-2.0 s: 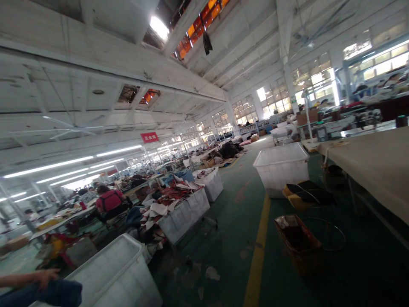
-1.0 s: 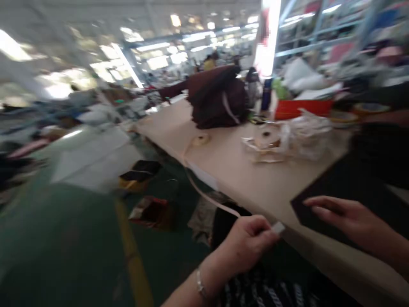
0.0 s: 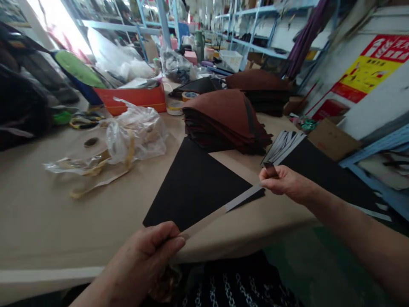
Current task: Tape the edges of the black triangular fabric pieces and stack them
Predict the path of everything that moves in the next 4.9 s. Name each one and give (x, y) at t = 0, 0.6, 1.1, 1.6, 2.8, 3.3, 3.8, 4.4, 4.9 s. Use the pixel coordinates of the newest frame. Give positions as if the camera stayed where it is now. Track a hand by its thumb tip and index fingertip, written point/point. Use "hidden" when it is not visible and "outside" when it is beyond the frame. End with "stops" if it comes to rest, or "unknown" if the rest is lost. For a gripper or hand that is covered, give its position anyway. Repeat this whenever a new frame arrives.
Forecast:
beige double-sided tape strip: (220, 211) (223, 208) (223, 208) (224, 209) (169, 237) (167, 238) (137, 252) (91, 273) (95, 276)
small blade with yellow handle: (271, 171) (266, 182) (264, 183) (264, 184) (259, 182) (259, 182) (231, 200) (176, 258) (158, 228)
left hand: (184, 239)/(172, 258) (191, 222)/(178, 235) (189, 222)/(177, 234) (189, 222)/(178, 235) outside unknown
right hand: (258, 185)/(263, 187) (263, 191)/(266, 195) (264, 191)/(267, 195) (262, 190)/(264, 188) (245, 191)/(252, 193) (245, 191)/(251, 192) (225, 207)/(224, 204) (179, 243)/(163, 246) (162, 235)/(164, 236)

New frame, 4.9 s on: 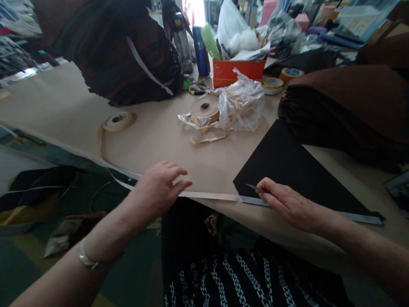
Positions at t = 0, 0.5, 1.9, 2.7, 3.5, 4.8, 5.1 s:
black triangular fabric piece: (291, 171) (291, 171) (291, 171) (287, 184) (315, 221) stops
beige double-sided tape strip: (211, 196) (182, 198) (175, 180) (178, 189) (215, 195) (285, 181) (284, 181)
small blade with yellow handle: (256, 188) (252, 208) (261, 215) (336, 190) (346, 207) (352, 158) (351, 158)
left hand: (190, 180)/(187, 177) (232, 196)/(229, 196) (234, 201)/(228, 208) (238, 202)/(238, 208) (289, 216)/(280, 225) (258, 190)/(245, 201) (257, 189)/(244, 200)
right hand: (261, 196)/(257, 197) (249, 204)/(241, 190) (257, 208)/(247, 190) (338, 200)/(337, 201) (329, 219)/(310, 206) (346, 162)/(343, 166) (347, 163)/(343, 165)

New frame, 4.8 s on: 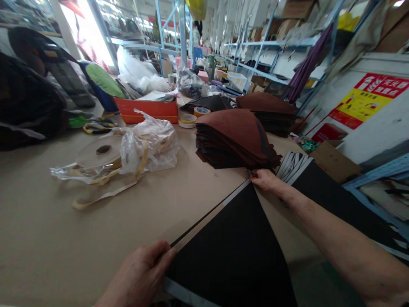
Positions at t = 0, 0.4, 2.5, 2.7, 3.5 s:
beige double-sided tape strip: (211, 217) (211, 216) outside (138, 295) outside
small blade with yellow handle: (253, 174) (253, 174) (253, 176) (252, 177) (173, 226)
right hand: (251, 178)/(251, 181) (252, 178)/(251, 180) (250, 183)/(253, 183) (248, 184)/(251, 184) (170, 238)/(175, 238)

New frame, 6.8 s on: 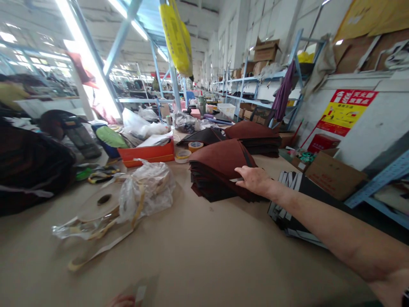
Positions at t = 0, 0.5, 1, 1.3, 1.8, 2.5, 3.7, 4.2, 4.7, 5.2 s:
black triangular fabric piece: (220, 158) (227, 138) (212, 203) (201, 251) (189, 252) stops
beige double-sided tape strip: hidden hidden outside outside outside (214, 300) (223, 286) (224, 286) (217, 292) outside
small blade with yellow handle: (236, 180) (218, 182) (195, 184) (179, 186) (211, 280) (226, 259) (274, 258) (270, 258) (253, 253) (251, 261)
right hand: (237, 182)/(235, 172) (248, 131)/(247, 132) unknown

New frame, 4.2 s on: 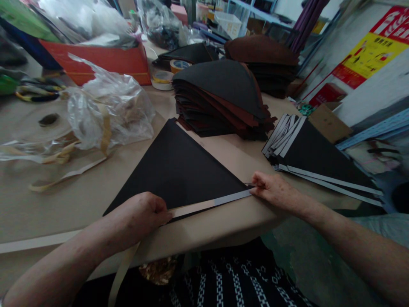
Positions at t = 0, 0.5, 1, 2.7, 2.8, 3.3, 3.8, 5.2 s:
beige double-sided tape strip: (210, 204) (202, 208) (171, 222) (79, 257) (44, 271) (18, 282) outside outside
small blade with yellow handle: (254, 185) (241, 181) (237, 187) (204, 207) (160, 220) (107, 223) (129, 253) (129, 267)
left hand: (170, 216)/(156, 228) (170, 219)/(159, 230) (97, 250)/(80, 268) outside outside outside (95, 252)/(92, 251) (91, 254)/(89, 258)
right hand: (254, 191)/(255, 189) (230, 194)/(238, 197) (231, 199)/(235, 200) (184, 223)/(190, 225) (155, 240)/(158, 243) (101, 237)/(106, 239) (113, 250)/(117, 249) (125, 254)/(107, 245)

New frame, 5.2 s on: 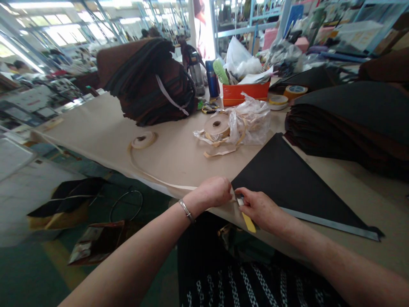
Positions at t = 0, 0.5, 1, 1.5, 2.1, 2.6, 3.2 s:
black triangular fabric piece: (291, 183) (291, 183) (293, 179) (292, 186) (295, 200) (339, 236) (348, 252)
beige double-sided tape strip: (179, 187) (190, 183) (197, 176) (198, 180) (197, 183) (219, 181) (229, 197)
small blade with yellow handle: (246, 216) (294, 207) (368, 200) (383, 230) (360, 221) outside (314, 207)
left hand: (230, 195)/(227, 197) (237, 195)/(228, 204) (244, 195)/(241, 203) (246, 207)/(248, 213) (246, 213)/(245, 219) (276, 210)/(268, 219) (300, 223)/(288, 234)
right hand: (246, 207)/(235, 196) (288, 201)/(278, 186) (371, 201)/(368, 208) (385, 240)/(373, 241) (375, 237)/(371, 240) outside (304, 222)/(309, 225)

